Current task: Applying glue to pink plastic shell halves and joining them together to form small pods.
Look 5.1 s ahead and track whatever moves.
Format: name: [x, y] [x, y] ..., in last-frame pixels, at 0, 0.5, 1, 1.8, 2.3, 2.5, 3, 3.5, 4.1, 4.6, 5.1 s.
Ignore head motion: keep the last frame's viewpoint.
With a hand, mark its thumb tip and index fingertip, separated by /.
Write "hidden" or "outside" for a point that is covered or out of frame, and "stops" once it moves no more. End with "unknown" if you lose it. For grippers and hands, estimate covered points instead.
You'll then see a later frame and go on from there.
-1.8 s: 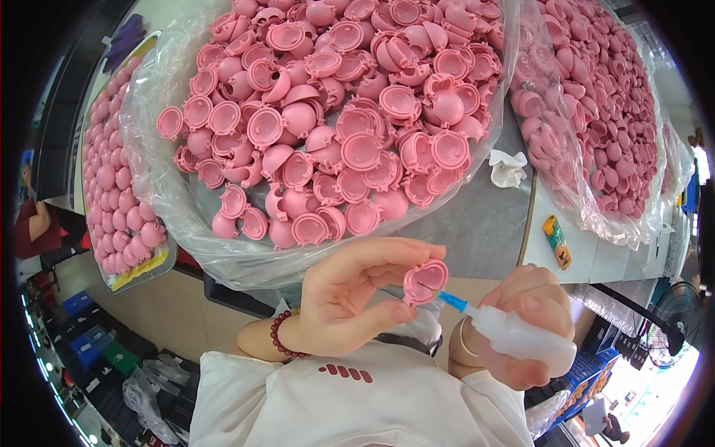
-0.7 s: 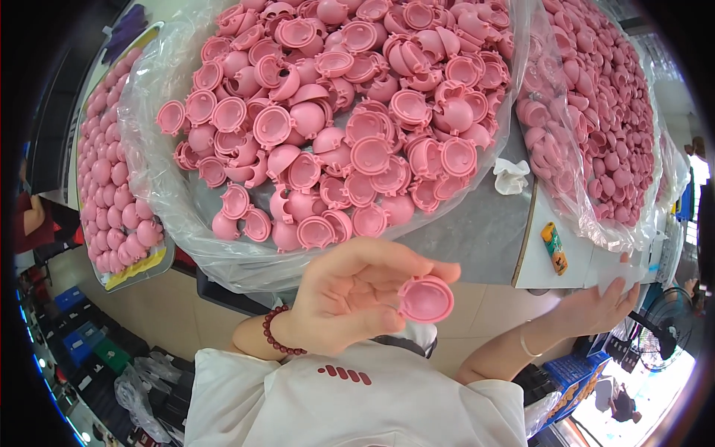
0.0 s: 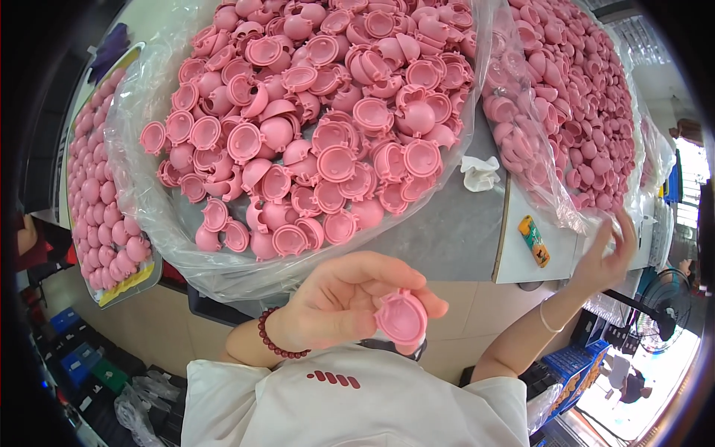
glue bottle with blue nozzle: [593, 248] [589, 248] [583, 249] [583, 249] [583, 249] [583, 249] [583, 249] [583, 249] [605, 282] [439, 210] [420, 190]
pink rimmed shell half: [402, 318] [396, 318] [420, 316] [427, 302] [429, 300] [429, 301] [426, 294] [418, 311] [407, 309] hidden hidden
pink domed shell half: hidden hidden [479, 235] [490, 253] [447, 300] [445, 302] [433, 302] [424, 319] [407, 309] hidden hidden
left hand: [374, 324]/[401, 269] [376, 315]/[401, 282] [399, 318]/[435, 293] [408, 342]/[425, 273] [427, 325]/[434, 277] [429, 324]/[437, 278] [427, 332]/[437, 274] [420, 350]/[434, 296] [397, 340]/[429, 290] unknown
right hand: [610, 221]/[622, 213] [575, 183]/[577, 170] [488, 234]/[480, 222] [475, 268]/[490, 234] [432, 299]/[454, 279] [433, 299]/[452, 279] [420, 310]/[461, 317] [596, 269]/[603, 273] [617, 274]/[613, 260] [501, 263]/[510, 225] [492, 252]/[495, 214]

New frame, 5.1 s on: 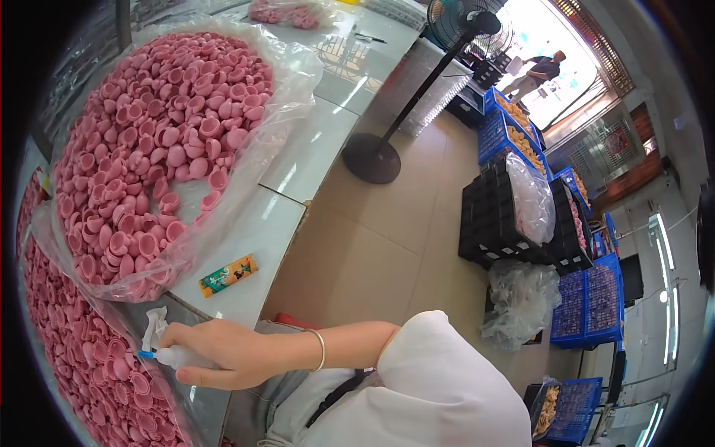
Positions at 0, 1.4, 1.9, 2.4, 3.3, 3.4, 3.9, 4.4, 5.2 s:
glue bottle with blue nozzle: [182, 359] [185, 362] [188, 356] [188, 360] [234, 398] [230, 424] [222, 432] [213, 432] [255, 188]
right hand: [187, 378]/[173, 348] [188, 380]/[175, 354] [187, 381]/[174, 352] [191, 394]/[170, 362] [256, 434]/[202, 396] outside/[212, 411] outside/[216, 415] outside/[202, 408] [283, 164]/[303, 136]

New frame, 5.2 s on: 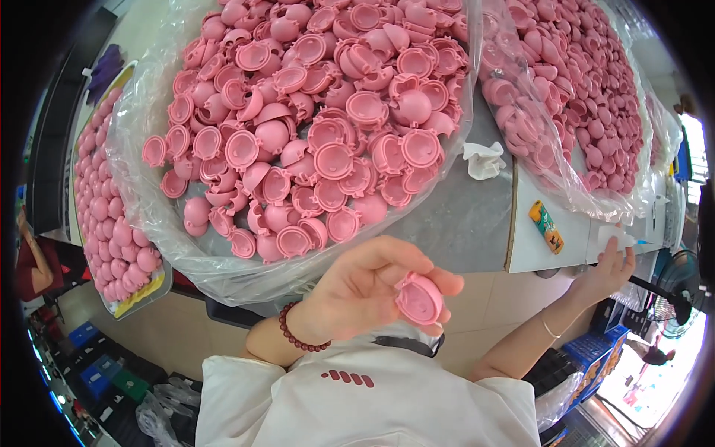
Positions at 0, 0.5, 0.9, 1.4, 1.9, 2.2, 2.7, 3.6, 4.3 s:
glue bottle with blue nozzle: [614, 238] [600, 230] [600, 230] [600, 230] [600, 230] [600, 230] [600, 230] [600, 230] [586, 275]
pink rimmed shell half: [419, 299] [430, 304] [430, 308] [430, 287] [433, 296] [440, 296] [440, 292] [429, 310] [417, 319]
pink domed shell half: hidden hidden [586, 144] [480, 226] [447, 293] [454, 293] [447, 301] [429, 310] [417, 319]
left hand: [396, 308]/[408, 264] [425, 339]/[426, 286] [418, 342]/[424, 276] [418, 322]/[422, 261] [428, 316]/[433, 270] [434, 317]/[441, 274] [441, 331]/[453, 274] [421, 323]/[454, 285] [401, 349]/[443, 293]
right hand: [613, 238]/[625, 242] [592, 186]/[608, 171] [580, 156]/[585, 141] [490, 246]/[492, 218] [442, 288]/[458, 277] [446, 287]/[464, 279] [438, 309]/[462, 312] [602, 288]/[619, 279] [612, 267]/[608, 222]

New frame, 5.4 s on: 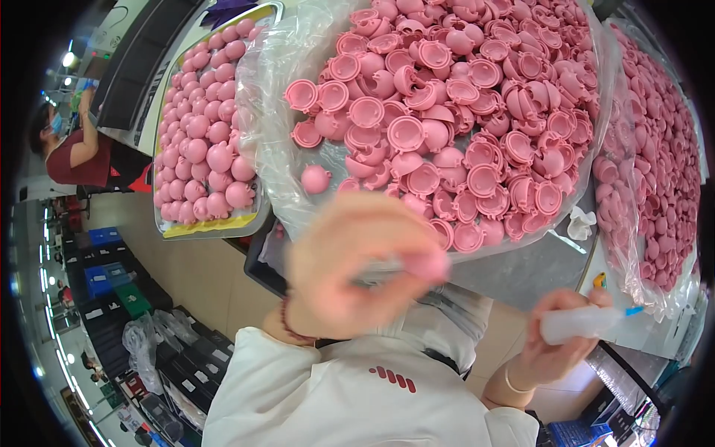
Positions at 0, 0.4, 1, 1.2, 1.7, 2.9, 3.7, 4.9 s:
glue bottle with blue nozzle: [581, 323] [576, 312] [600, 358] [580, 361] [582, 354] [641, 321] hidden [641, 305]
pink rimmed shell half: [426, 266] [515, 304] [513, 306] [508, 302] [510, 309] [514, 327] [497, 326] [510, 323]
left hand: [424, 259]/[429, 230] [492, 336]/[526, 317] [496, 332]/[509, 277] [493, 330]/[504, 279] [491, 330]/[512, 284] [492, 342]/[515, 292] [486, 359]/[507, 305] [500, 348]/[525, 302]
right hand: [591, 341]/[596, 284] [564, 334]/[560, 284] [565, 422]/[602, 337] [543, 432]/[579, 335] [545, 420]/[574, 334] [640, 321]/[650, 327] [642, 246]/[650, 231] [501, 330]/[526, 322]

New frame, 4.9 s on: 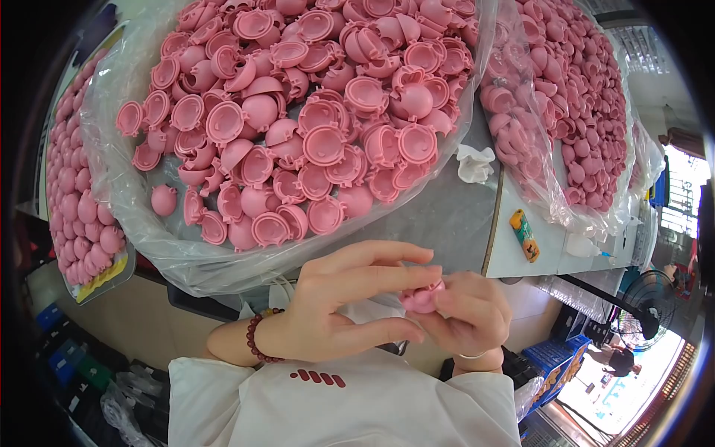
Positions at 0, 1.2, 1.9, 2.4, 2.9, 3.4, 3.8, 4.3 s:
glue bottle with blue nozzle: [582, 247] [561, 275] [509, 257] [518, 276] [544, 357] [503, 357] [507, 348] [510, 346]
pink rimmed shell half: [416, 298] [384, 307] [67, 191] hidden hidden hidden hidden hidden
pink domed shell half: [428, 299] [384, 307] [67, 191] hidden hidden hidden hidden hidden
pink rimmed shell half: [164, 200] [164, 200] [164, 200] [148, 206] [397, 294] [408, 290] [402, 291] [396, 290]
left hand: [414, 328]/[426, 273] [358, 339]/[406, 280] [76, 200]/[54, 186] [175, 221]/[151, 196] [386, 332]/[395, 266] [390, 321]/[396, 263] [384, 320]/[398, 265] [380, 311]/[393, 276]
right hand: [412, 305]/[434, 295] [571, 285]/[570, 232] [533, 264]/[511, 211] [538, 282]/[525, 222] [536, 392]/[554, 304] [492, 417]/[488, 319] [502, 410]/[500, 304] [516, 400]/[515, 310]

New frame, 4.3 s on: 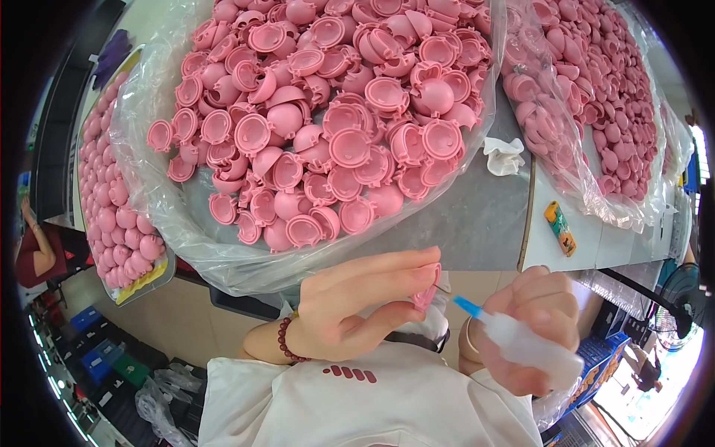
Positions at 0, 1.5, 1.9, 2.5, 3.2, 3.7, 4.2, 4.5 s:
glue bottle with blue nozzle: [531, 348] [619, 241] [619, 241] [619, 241] [619, 241] [619, 241] [618, 237] [627, 265]
pink rimmed shell half: [427, 287] [443, 305] [431, 290] [445, 292] [443, 289] [446, 304] [423, 292] [412, 300]
pink domed shell half: hidden [535, 218] [489, 221] [460, 288] [449, 296] [450, 310] [424, 292] [413, 300]
left hand: [412, 308]/[422, 273] [428, 337]/[440, 281] [419, 326]/[426, 261] [434, 308]/[444, 265] [445, 321]/[454, 270] [445, 333]/[458, 286] [378, 295]/[446, 273] [383, 317]/[442, 276]
right hand: [540, 403]/[543, 309] [549, 211]/[548, 189] [501, 241]/[504, 209] [449, 292]/[468, 267] [443, 302]/[461, 308] [453, 314]/[470, 323] [620, 240]/[627, 238] [631, 260]/[628, 249]

